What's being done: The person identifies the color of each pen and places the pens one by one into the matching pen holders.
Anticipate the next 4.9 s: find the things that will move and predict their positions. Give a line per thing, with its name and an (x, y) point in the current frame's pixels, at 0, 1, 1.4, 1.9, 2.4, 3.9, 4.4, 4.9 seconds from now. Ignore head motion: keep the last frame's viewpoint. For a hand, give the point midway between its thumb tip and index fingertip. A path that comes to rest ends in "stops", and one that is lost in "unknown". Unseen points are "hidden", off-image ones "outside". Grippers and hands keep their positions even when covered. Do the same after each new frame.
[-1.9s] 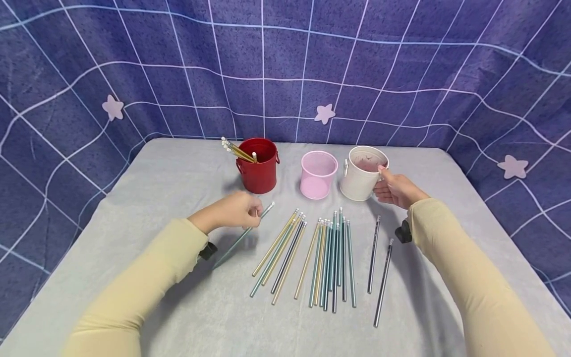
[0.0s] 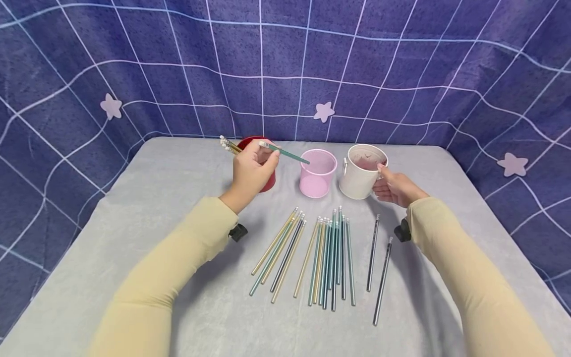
teal pencil: (285, 153) (302, 162) (304, 162) (308, 168) stops
gold pencil: (274, 241) (274, 241) (274, 241) (274, 241) (274, 241) (260, 206) (247, 179) (207, 141)
left hand: (271, 149) (290, 160) (293, 161) (293, 168) (275, 225) (265, 193) (247, 166) (202, 137)

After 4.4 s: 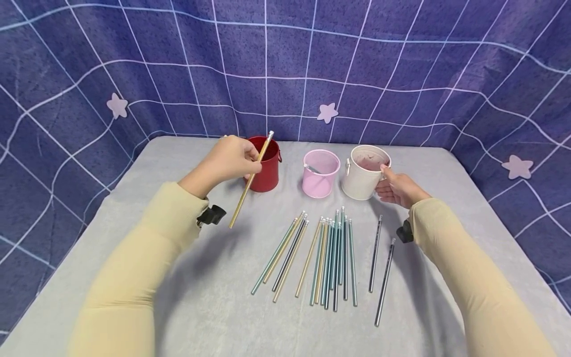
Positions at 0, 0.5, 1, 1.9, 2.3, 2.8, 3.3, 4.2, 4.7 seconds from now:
gold pencil: (252, 178) (213, 141) (197, 123) (231, 139) (240, 147) (250, 151) (253, 152) (257, 157) (259, 157)
left hand: (251, 166) (207, 137) (192, 120) (225, 138) (233, 146) (243, 154) (245, 155) (246, 158) (259, 192)

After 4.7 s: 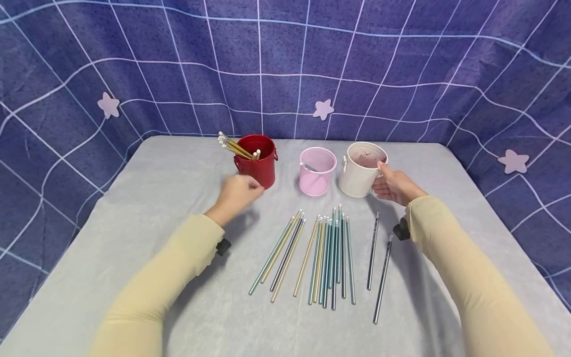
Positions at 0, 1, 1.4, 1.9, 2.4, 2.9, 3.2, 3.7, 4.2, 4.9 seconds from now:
teal pencil: (273, 253) (271, 255) (265, 251) (264, 231) (252, 191) (239, 165) (240, 152) (262, 143) (282, 147) (299, 160)
left hand: (255, 191) (270, 249) (264, 243) (258, 231) (249, 195) (239, 169) (241, 156) (262, 142) (279, 146) (295, 157)

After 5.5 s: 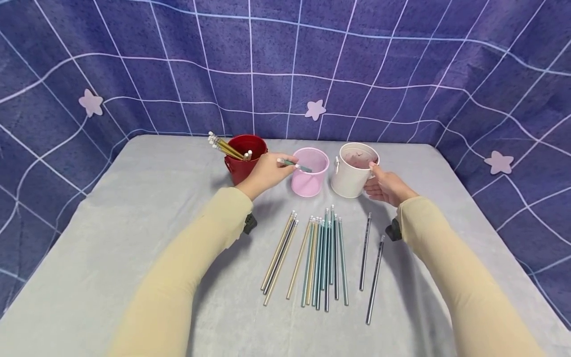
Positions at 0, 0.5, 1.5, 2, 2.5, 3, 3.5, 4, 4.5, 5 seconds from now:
gold pencil: (277, 251) (277, 251) (277, 251) (277, 251) (280, 251) (286, 255) (287, 255) (281, 226) (266, 180) (248, 157)
left hand: (291, 163) (290, 164) (261, 243) (268, 244) (277, 241) (284, 246) (284, 246) (276, 218) (258, 176) (240, 157)

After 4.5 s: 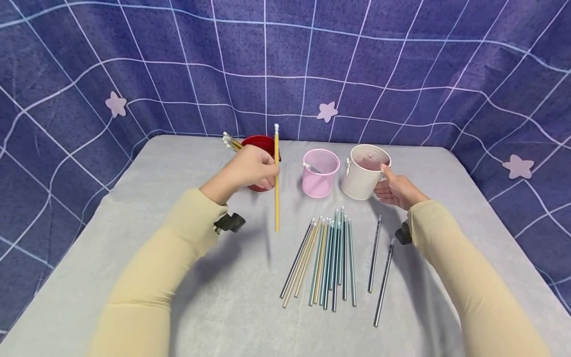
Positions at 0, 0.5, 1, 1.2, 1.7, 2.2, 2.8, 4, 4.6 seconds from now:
gold pencil: (277, 178) (261, 156) (215, 112) (218, 118) (233, 131) (245, 141) (253, 146) (260, 150) (260, 150)
left hand: (269, 175) (253, 156) (214, 117) (215, 120) (230, 134) (244, 148) (250, 155) (240, 160) (284, 240)

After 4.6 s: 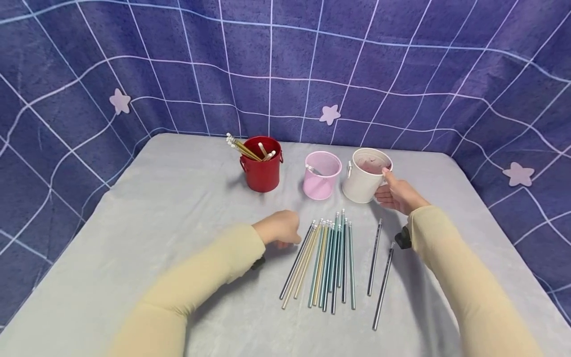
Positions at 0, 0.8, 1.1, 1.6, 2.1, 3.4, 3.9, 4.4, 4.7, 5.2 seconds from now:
dark gray pencil: (297, 260) (300, 262) (298, 257) (293, 239) (306, 200) (335, 153) (347, 156) (350, 155) (353, 157) (355, 161)
left hand: (285, 241) (297, 250) (298, 248) (296, 232) (302, 200) (329, 154) (341, 156) (346, 156) (348, 158) (349, 163)

